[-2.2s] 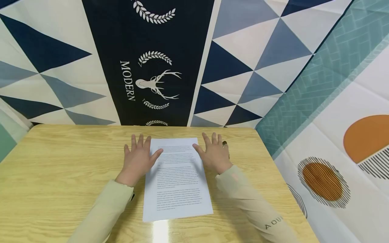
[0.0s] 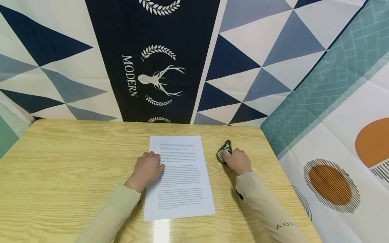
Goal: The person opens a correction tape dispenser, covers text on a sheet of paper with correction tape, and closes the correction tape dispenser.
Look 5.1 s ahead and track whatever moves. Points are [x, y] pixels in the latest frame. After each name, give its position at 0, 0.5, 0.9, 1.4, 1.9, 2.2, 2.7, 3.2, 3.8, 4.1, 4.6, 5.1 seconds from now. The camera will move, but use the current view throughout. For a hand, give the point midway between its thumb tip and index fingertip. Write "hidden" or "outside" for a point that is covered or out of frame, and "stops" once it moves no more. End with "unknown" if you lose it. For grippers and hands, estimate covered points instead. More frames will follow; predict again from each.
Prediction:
green and black correction tape dispenser: [224, 153] [224, 152] [224, 151] [223, 151] [224, 149] [226, 148] [225, 147] [218, 147] [211, 147] [207, 149] [203, 151] [198, 152]
small dark correction tape cap: [229, 142] [229, 142] [228, 141] [228, 141] [225, 139] [225, 137] [220, 135] [210, 135] [202, 138] [196, 142] [190, 145] [184, 149]
right hand: [235, 153] [234, 154] [234, 155] [235, 153] [233, 152] [236, 150] [234, 147] [227, 146] [221, 147] [217, 148] [212, 150] [206, 152]

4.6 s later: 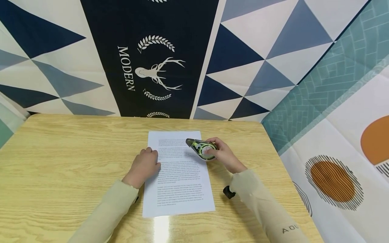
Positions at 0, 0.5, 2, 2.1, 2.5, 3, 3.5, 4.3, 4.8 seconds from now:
green and black correction tape dispenser: [202, 149] [198, 151] [184, 156] stops
small dark correction tape cap: [189, 142] [183, 146] [169, 155] [169, 155] [166, 156] stops
left hand: [163, 161] [163, 159] [173, 155] stops
right hand: [212, 147] [206, 149] [193, 154] [192, 154] [190, 155] stops

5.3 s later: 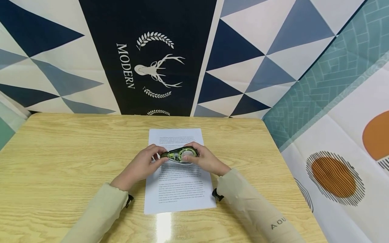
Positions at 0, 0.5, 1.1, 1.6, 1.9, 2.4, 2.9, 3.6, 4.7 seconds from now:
green and black correction tape dispenser: [182, 155] [184, 154] [188, 156] [188, 156] [189, 157] [190, 157] stops
small dark correction tape cap: [164, 155] [156, 155] [140, 161] [121, 163] [112, 162] [108, 162] [106, 161] [105, 162] [104, 164]
left hand: [174, 157] [165, 157] [150, 162] [132, 163] [123, 163] [119, 164] [117, 163] [115, 162] [112, 159]
right hand: [188, 154] [191, 153] [195, 153] [195, 154] [196, 155] [197, 155] stops

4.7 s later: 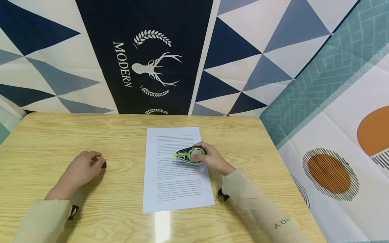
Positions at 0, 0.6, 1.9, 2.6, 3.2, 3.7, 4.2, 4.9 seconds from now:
green and black correction tape dispenser: [191, 155] [191, 153] [184, 147] [180, 144] [175, 143] [172, 142] stops
left hand: [110, 158] [129, 153] [162, 161] [161, 163] stops
right hand: [197, 152] [197, 151] [191, 144] [187, 142] [182, 141] [179, 141] [177, 140] [176, 139]

